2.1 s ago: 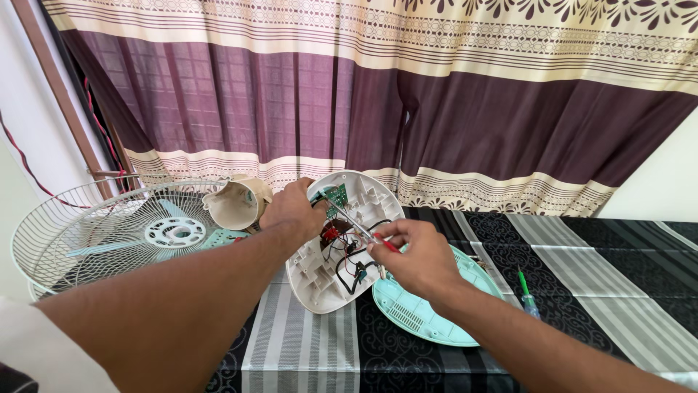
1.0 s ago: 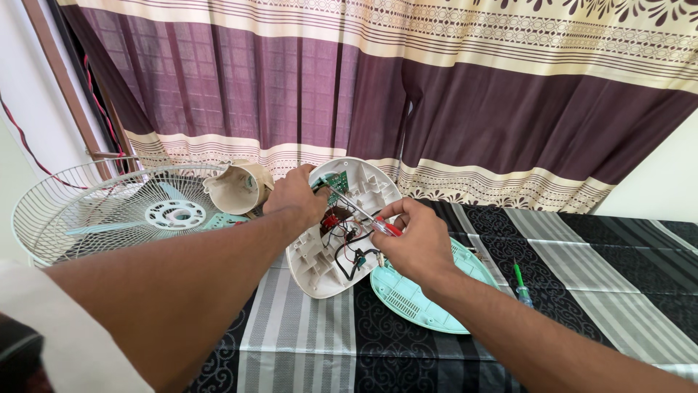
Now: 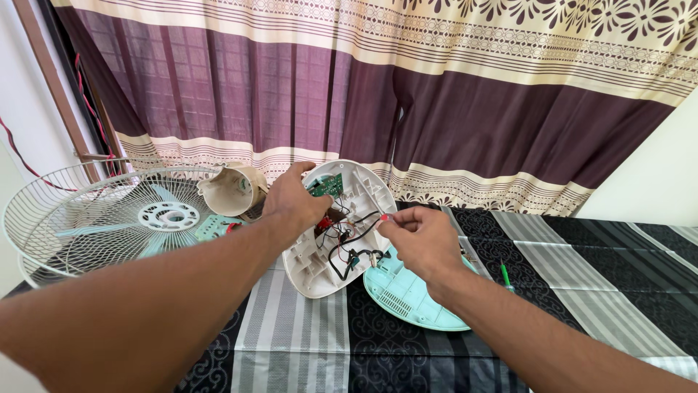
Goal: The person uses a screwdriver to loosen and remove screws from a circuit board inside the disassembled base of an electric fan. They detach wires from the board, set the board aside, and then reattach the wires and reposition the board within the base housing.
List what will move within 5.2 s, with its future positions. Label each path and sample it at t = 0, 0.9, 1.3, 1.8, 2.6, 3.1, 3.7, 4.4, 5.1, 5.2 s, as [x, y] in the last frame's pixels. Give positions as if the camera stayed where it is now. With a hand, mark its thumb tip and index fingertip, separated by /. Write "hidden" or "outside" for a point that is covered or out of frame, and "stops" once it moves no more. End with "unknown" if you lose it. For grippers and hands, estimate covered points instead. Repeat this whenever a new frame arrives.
red-handled screwdriver: [383, 216] [416, 234] [433, 264] [435, 299] [427, 298] stops
left hand: [330, 200]/[310, 166] [403, 219]/[387, 199] [418, 284]/[411, 270] [413, 310]/[411, 302] [408, 274]/[402, 273] [364, 218]/[355, 223] [307, 189]/[282, 162] [315, 191]/[311, 174] stops
right hand: [380, 226]/[388, 228] [418, 223]/[417, 238] [432, 260]/[430, 272] [426, 297]/[432, 313] [446, 279]/[443, 288] [406, 232]/[404, 237] [338, 190]/[335, 199] [326, 185]/[324, 195] [323, 192]/[328, 189] [322, 191]/[328, 187]

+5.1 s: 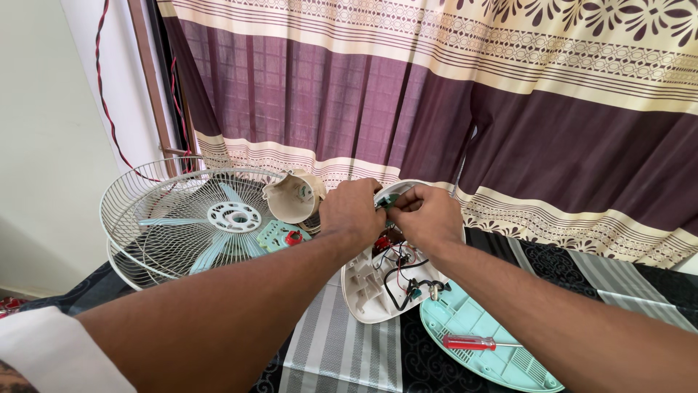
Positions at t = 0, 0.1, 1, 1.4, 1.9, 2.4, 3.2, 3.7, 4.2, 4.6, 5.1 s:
small metal screw: hidden hidden hidden hidden [409, 214] [454, 218] [538, 262] [576, 273] [565, 284] [553, 293] hidden
left hand: [384, 213]/[379, 190] [385, 213]/[379, 191] [380, 212]/[375, 196] [380, 210]/[372, 199] [382, 219]/[377, 171] [447, 220]/[445, 217] [535, 262]/[528, 259] [572, 273]/[567, 270] [562, 284]/[559, 282] [552, 294]/[546, 291] [551, 287]/[549, 287]
right hand: [390, 214]/[395, 211] [390, 213]/[395, 209] [395, 205]/[387, 218] [392, 209]/[395, 211] [408, 217]/[410, 220] [457, 221]/[458, 221] [541, 264]/[541, 264] [579, 275]/[577, 274] [566, 286]/[565, 285] [556, 297]/[555, 296] [559, 297]/[559, 294]

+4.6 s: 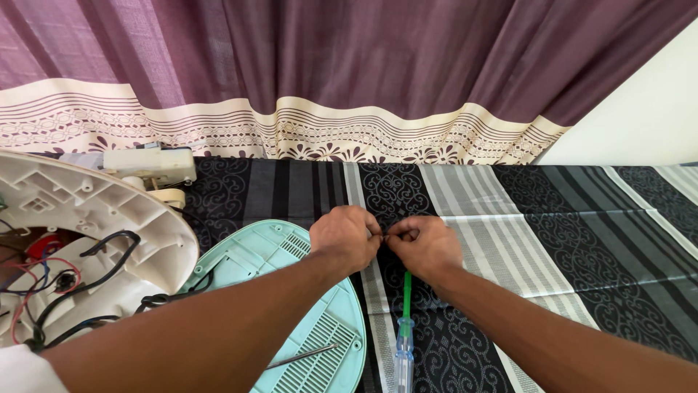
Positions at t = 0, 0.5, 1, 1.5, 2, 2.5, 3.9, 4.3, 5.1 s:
red-handled screwdriver: [286, 361] [286, 361] [286, 361] [283, 352] [278, 359] [241, 326] [21, 305] [45, 305] [40, 293]
left hand: [379, 242]/[375, 237] [376, 234]/[374, 233] [331, 262]/[327, 255] [245, 388]/[248, 342] [242, 386]/[247, 372] [213, 335]/[223, 321] outside outside outside
right hand: [389, 241]/[392, 238] [390, 241]/[394, 236] [342, 260]/[344, 251] [272, 341]/[275, 331] [282, 366]/[290, 353] [202, 367]/[247, 313] outside outside/[8, 319] outside

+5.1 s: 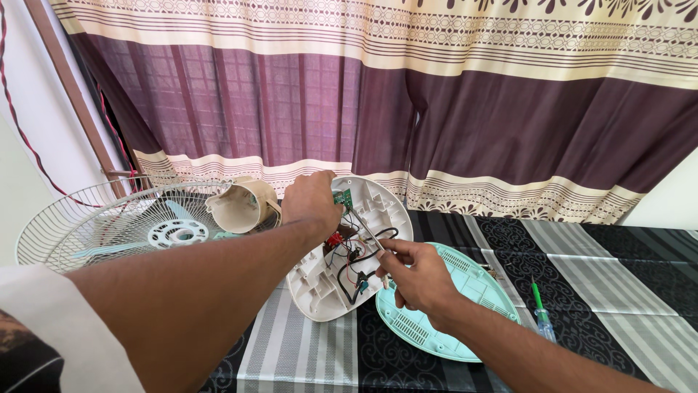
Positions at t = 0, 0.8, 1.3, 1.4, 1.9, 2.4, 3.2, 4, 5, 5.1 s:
red-handled screwdriver: [378, 246] [379, 240] [380, 239] [378, 238] [391, 254] [385, 242] [390, 249] stops
right hand: [381, 256]/[376, 246] [384, 246]/[375, 248] [378, 248]/[379, 238] [383, 254]/[382, 236] [388, 246]/[379, 265] [384, 251]/[388, 269] [393, 239]/[379, 260] stops

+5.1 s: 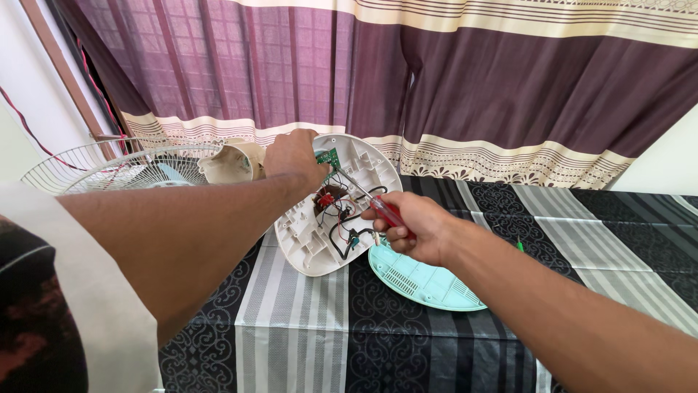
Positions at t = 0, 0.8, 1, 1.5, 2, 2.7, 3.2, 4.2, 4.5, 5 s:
right hand: [381, 197]/[367, 218] [381, 205]/[364, 224] [378, 198]/[369, 221] [377, 197]/[382, 218] [375, 216]/[382, 212] [377, 204]/[371, 223] [372, 212]/[377, 225] [379, 211]/[379, 219] [379, 216]/[392, 204] [388, 203]/[371, 224]

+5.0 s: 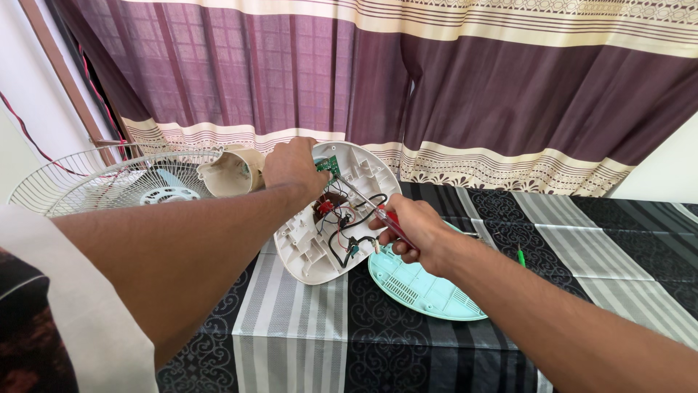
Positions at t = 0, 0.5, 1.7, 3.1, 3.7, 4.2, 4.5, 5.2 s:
red-handled screwdriver: [381, 214] [379, 208] [379, 210] [388, 205] [396, 200] [419, 202] [422, 209] [436, 204]
left hand: [331, 178]/[316, 156] [331, 176]/[315, 151] [333, 176]/[317, 153] [332, 177]/[317, 155] [333, 174]/[320, 147] [338, 167]/[322, 134] [344, 168]/[321, 123] [436, 219]/[414, 195]
right hand: [389, 209]/[372, 229] [379, 223]/[389, 221] [383, 215]/[379, 228] [391, 220]/[396, 204] [393, 212]/[402, 207] [419, 205]/[413, 217] [421, 205]/[415, 215] [440, 199]/[435, 210]

